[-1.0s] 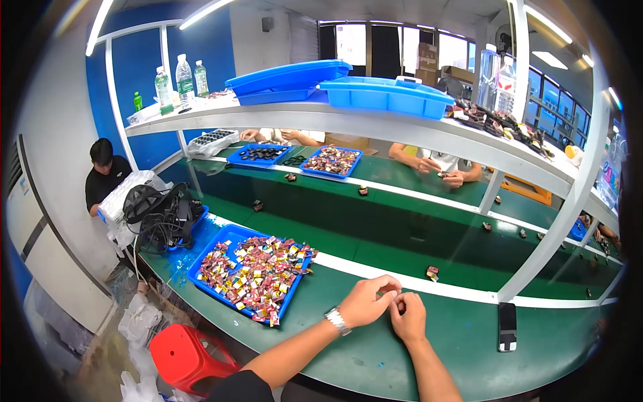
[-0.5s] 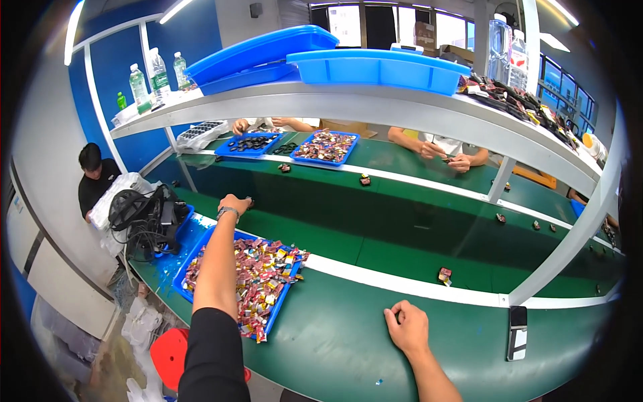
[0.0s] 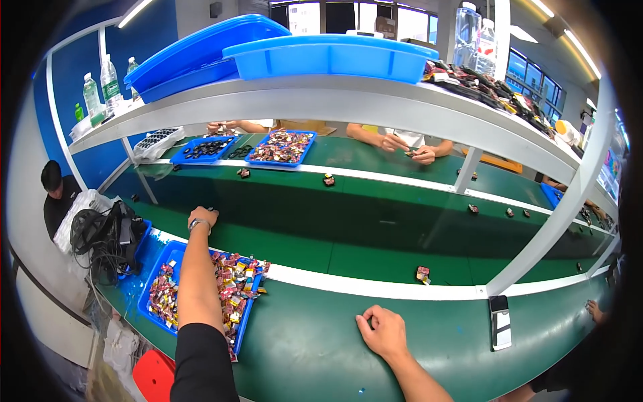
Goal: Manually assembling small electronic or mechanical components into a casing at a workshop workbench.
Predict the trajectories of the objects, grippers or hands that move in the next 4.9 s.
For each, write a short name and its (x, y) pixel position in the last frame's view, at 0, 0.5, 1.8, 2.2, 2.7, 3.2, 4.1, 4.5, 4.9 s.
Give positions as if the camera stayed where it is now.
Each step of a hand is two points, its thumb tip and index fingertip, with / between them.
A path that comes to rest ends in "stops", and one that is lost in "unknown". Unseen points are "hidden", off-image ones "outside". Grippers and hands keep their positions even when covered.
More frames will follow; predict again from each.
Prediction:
small black casing with red circuit board and battery: (211, 210) (350, 273) (370, 319) (369, 322) (369, 322) (369, 320) (366, 318) stops
left hand: (215, 213)/(203, 213) (342, 286)/(347, 273) (364, 316)/(375, 304) (363, 321)/(376, 305) (361, 322)/(373, 311) (358, 317)/(371, 306) (358, 314)/(368, 304) stops
right hand: (359, 318)/(368, 320) (381, 298)/(382, 303) (378, 327)/(375, 320) (374, 327)/(374, 322) (370, 334)/(369, 328) (367, 327)/(366, 319) (368, 325)/(365, 315) stops

